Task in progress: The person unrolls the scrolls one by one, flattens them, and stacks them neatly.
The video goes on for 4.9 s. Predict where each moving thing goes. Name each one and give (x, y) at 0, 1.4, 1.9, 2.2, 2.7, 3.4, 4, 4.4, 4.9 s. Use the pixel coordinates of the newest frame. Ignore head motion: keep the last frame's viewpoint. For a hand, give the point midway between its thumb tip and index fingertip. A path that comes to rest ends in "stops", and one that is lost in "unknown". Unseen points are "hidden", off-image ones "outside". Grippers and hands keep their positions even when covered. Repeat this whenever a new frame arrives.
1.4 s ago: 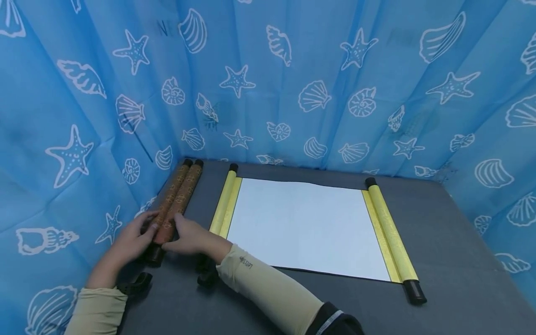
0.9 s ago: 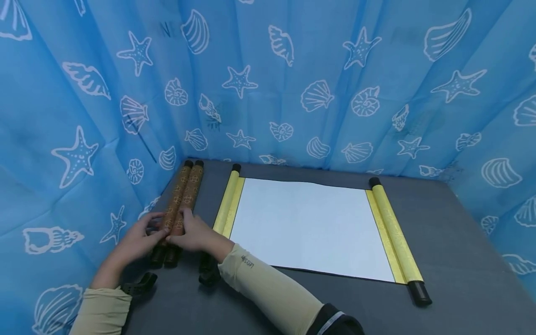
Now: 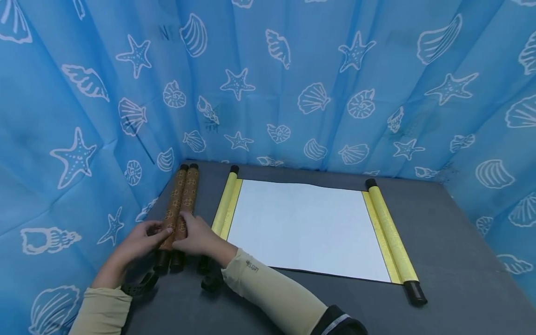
brown patterned scroll: (180, 210) (186, 204) (209, 198) (222, 199) (242, 198) (261, 200) (271, 198) (272, 198) (274, 201)
left hand: (174, 226) (184, 216) (208, 214) (220, 215) (239, 216) (263, 221) (273, 223) (272, 226) (271, 226)
right hand: (181, 227) (190, 222) (215, 216) (229, 214) (251, 213) (273, 211) (280, 214) (282, 215) (285, 213)

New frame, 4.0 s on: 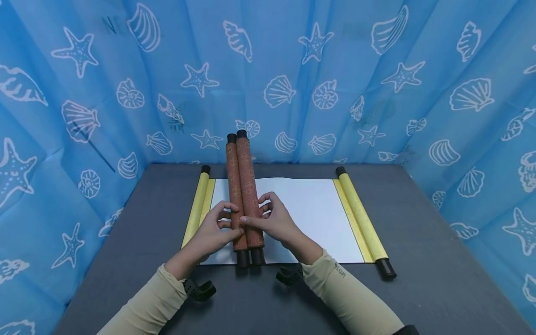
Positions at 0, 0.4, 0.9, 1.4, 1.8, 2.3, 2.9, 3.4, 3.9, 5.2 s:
brown patterned scroll: (244, 195) (245, 196) (247, 199) (249, 202) (248, 202) (248, 202) (249, 205) (252, 204) (254, 205) (256, 198)
left hand: (248, 220) (248, 223) (246, 224) (247, 224) (245, 219) (246, 209) (248, 220) (245, 215) (246, 221) (231, 213)
right hand: (255, 211) (257, 211) (260, 209) (262, 210) (264, 210) (264, 206) (256, 220) (263, 219) (268, 222) (292, 204)

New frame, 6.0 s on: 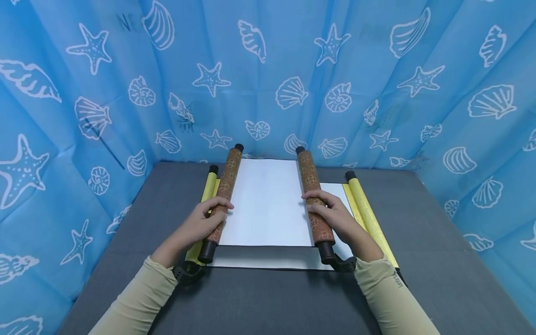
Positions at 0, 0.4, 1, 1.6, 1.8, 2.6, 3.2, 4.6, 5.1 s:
brown patterned scroll: (267, 201) (268, 201) (271, 203) (279, 205) (280, 207) (284, 212) (289, 215) stops
left hand: (235, 211) (235, 211) (235, 211) (231, 214) (231, 218) (226, 223) (226, 230) (217, 220) (212, 224)
right hand: (310, 201) (311, 204) (320, 204) (335, 206) (340, 209) (349, 215) (352, 222) (373, 217) (385, 216)

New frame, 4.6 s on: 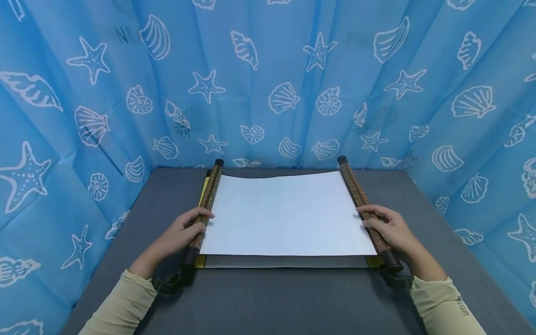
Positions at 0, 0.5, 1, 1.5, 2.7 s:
left hand: (213, 221) (209, 226) (210, 220) (210, 222) (215, 240)
right hand: (365, 214) (376, 213) (380, 215) (383, 218) (385, 223)

